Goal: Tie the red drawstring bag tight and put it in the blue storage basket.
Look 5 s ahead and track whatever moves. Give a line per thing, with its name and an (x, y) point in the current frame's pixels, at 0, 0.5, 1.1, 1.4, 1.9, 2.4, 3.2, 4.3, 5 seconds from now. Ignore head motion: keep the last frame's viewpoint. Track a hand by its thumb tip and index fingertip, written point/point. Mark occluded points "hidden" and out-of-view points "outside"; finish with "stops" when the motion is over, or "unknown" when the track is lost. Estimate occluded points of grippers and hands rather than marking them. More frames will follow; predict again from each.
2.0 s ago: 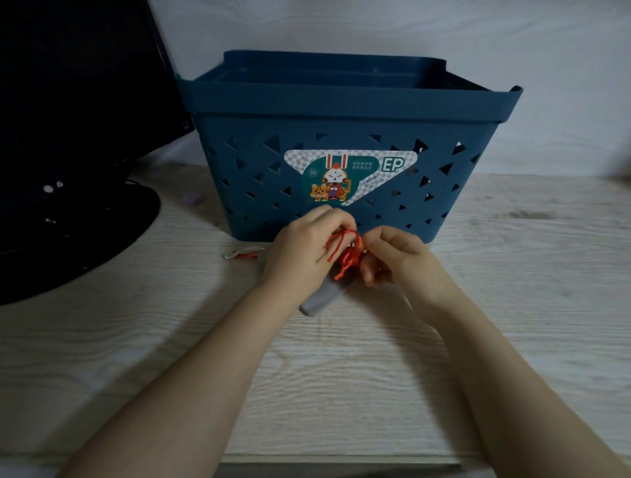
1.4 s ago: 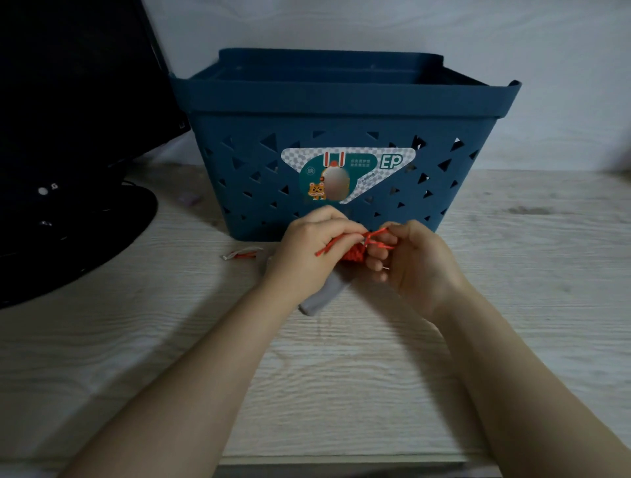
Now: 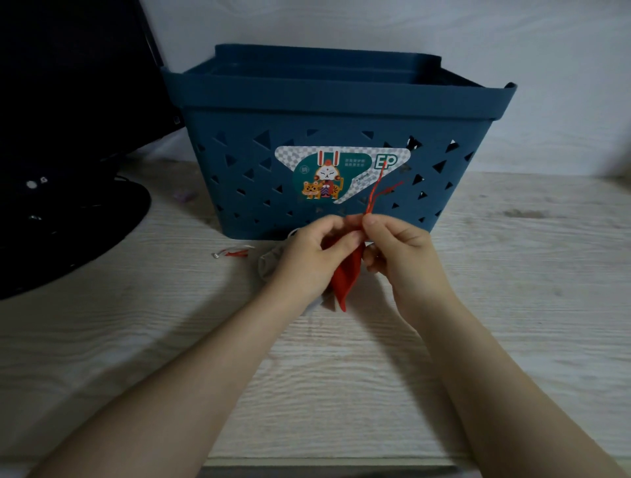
red drawstring bag: (346, 273) (338, 260) (334, 287) (333, 285) (337, 271) (345, 256) (344, 272) (341, 280) (350, 254)
left hand: (367, 232)/(371, 232) (342, 214)/(351, 219) (346, 242)/(340, 257) (359, 238)/(362, 256) (347, 226)/(342, 252) (352, 217)/(362, 225) (341, 220)/(347, 221) (349, 223)/(344, 221) (340, 233)/(346, 240)
right hand: (361, 220)/(345, 222) (390, 210)/(380, 221) (369, 222)/(359, 243) (343, 232)/(350, 238) (349, 239)/(350, 244) (355, 228)/(343, 221) (346, 236)/(347, 246) (353, 230)/(352, 238) (375, 230)/(374, 238)

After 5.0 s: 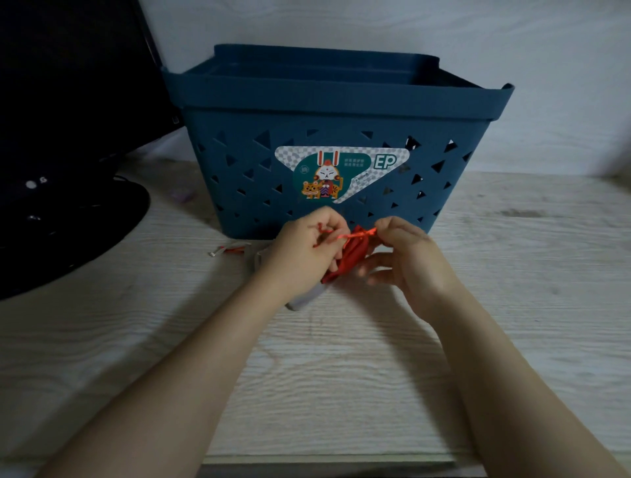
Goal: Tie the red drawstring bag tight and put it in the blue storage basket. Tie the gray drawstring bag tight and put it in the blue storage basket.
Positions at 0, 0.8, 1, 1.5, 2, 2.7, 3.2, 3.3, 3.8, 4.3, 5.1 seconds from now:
red drawstring bag: (350, 253) (350, 235) (354, 246) (382, 110) hidden hidden hidden hidden hidden hidden hidden
gray drawstring bag: (308, 293) (308, 293) (308, 293) (308, 293) (308, 293) (301, 275) (323, 272) (342, 273) (374, 255) (360, 259) (371, 242)
left hand: (340, 233)/(345, 239) (342, 211)/(339, 237) (326, 197)/(341, 223) (378, 133)/(397, 100) (401, 60)/(390, 62) (292, 248)/(278, 227) (311, 224)/(313, 215) (330, 227)/(330, 219) (349, 216)/(350, 230) (325, 211)/(316, 234) (295, 180)/(290, 209)
right hand: (374, 229)/(373, 237) (364, 228)/(367, 250) (370, 222)/(371, 242) (414, 76)/(404, 90) (450, 76)/(437, 95) (344, 222)/(339, 242) (347, 231)/(343, 222) (341, 234)/(339, 236) (392, 197)/(371, 207) (411, 191)/(393, 192) (438, 189)/(436, 194)

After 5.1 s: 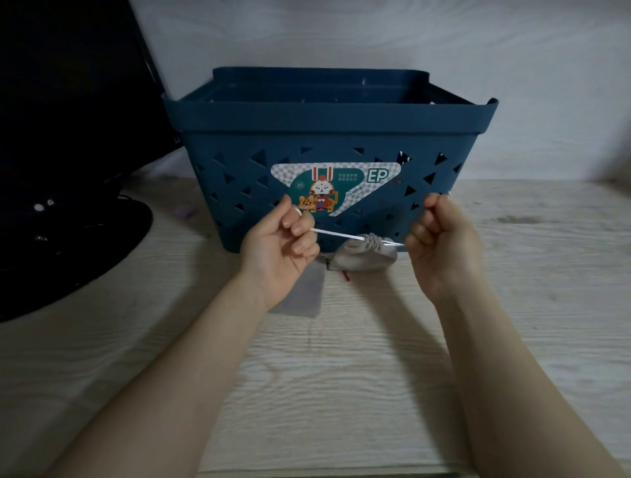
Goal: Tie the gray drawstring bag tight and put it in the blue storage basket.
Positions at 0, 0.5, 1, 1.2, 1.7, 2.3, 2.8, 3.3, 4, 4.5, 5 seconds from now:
gray drawstring bag: (363, 256) (340, 272) (345, 286) (345, 283) (350, 295) (353, 281) (340, 274) (334, 270) (336, 282) (336, 284) (344, 277)
left hand: (291, 196)/(286, 225) (331, 216)/(347, 221) (355, 252)/(352, 269) (343, 241)/(348, 261) (335, 257)/(330, 271) (334, 243)/(337, 269) (328, 234)/(334, 247) (339, 239)/(350, 251) (330, 239)/(343, 234) (339, 236)/(347, 211) (315, 209)/(324, 237)
right hand: (431, 201)/(429, 206) (327, 251)/(325, 262) (357, 224)/(348, 241) (364, 218)/(345, 242) (388, 201)/(365, 236) (341, 232)/(344, 255) (330, 250)/(331, 263) (333, 248)/(328, 246) (338, 246)/(336, 262) (343, 241)/(341, 252) (387, 207)/(394, 237)

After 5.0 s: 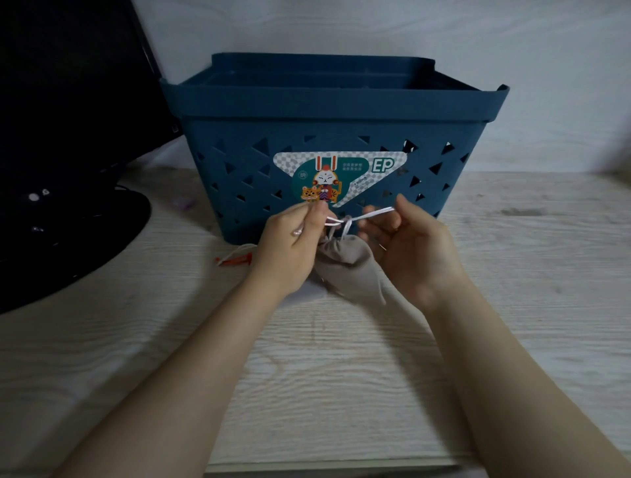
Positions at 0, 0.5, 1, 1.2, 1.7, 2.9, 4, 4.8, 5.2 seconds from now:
gray drawstring bag: (350, 268) (353, 275) (344, 278) (346, 280) (350, 267) (341, 280) (346, 281) (342, 268) (345, 265)
left hand: (319, 199)/(327, 228) (318, 199)/(330, 223) (351, 226)/(353, 224) (361, 241)/(364, 243) (334, 209)/(330, 230) (339, 224)/(346, 241) (348, 228)/(345, 230) (357, 225)/(351, 221) (345, 229)/(340, 235)
right hand: (393, 197)/(400, 228) (364, 213)/(346, 225) (347, 223)/(342, 234) (349, 223)/(341, 230) (359, 208)/(355, 217) (342, 231)/(340, 231) (350, 231)/(345, 233) (354, 230)/(345, 238) (350, 234)/(348, 235)

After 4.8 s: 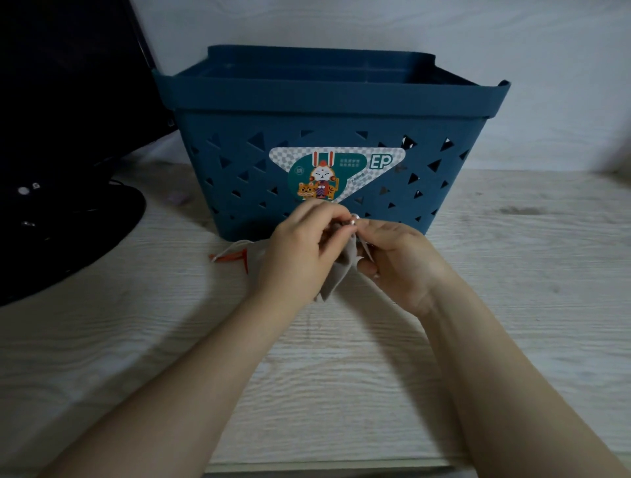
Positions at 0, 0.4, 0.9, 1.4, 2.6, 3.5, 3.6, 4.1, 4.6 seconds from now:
gray drawstring bag: (338, 266) (341, 263) (341, 261) (329, 263) (371, 113) hidden hidden hidden hidden
gray drawstring bag: (257, 261) (257, 261) (257, 261) (257, 261) (257, 261) (257, 261) (297, 271) (307, 251) (396, 266)
left hand: (353, 222)/(348, 218) (342, 226)/(337, 232) (325, 222)/(341, 227) (331, 218)/(336, 227) (333, 109)/(353, 80) (325, 237)/(317, 234) (315, 273)/(299, 257) (297, 236)/(291, 249) (386, 274)/(378, 276)
right hand: (351, 227)/(341, 235) (346, 231)/(344, 232) (343, 230)/(340, 235) (346, 230)/(339, 241) (443, 118)/(420, 113) (395, 167)/(383, 184) (382, 187)/(372, 205) (362, 242)/(350, 255) (403, 211)/(388, 214)

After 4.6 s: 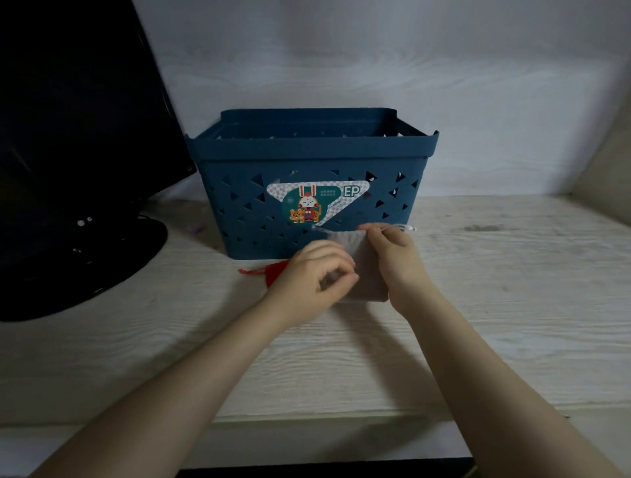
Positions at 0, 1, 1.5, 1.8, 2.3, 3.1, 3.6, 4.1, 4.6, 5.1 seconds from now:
gray drawstring bag: (359, 264) (342, 258) (342, 252) (336, 256) (337, 261) (338, 271) (343, 275) (346, 282) (343, 270) (338, 266)
left hand: (353, 272)/(350, 276) (317, 223)/(305, 246) (296, 215)/(302, 227) (277, 219)/(279, 233) (322, 216)/(332, 234) (345, 246)/(347, 247) (346, 248)/(334, 267) (347, 253)/(341, 275) (330, 237)/(330, 264) (328, 246)/(331, 256)
right hand: (369, 227)/(357, 229) (369, 216)/(357, 224) (388, 225)/(378, 220) (393, 222)/(395, 224) (325, 248)/(318, 242) (350, 226)/(347, 238) (372, 209)/(353, 237) (340, 226)/(334, 229) (335, 255)/(336, 259) (327, 246)/(328, 260)

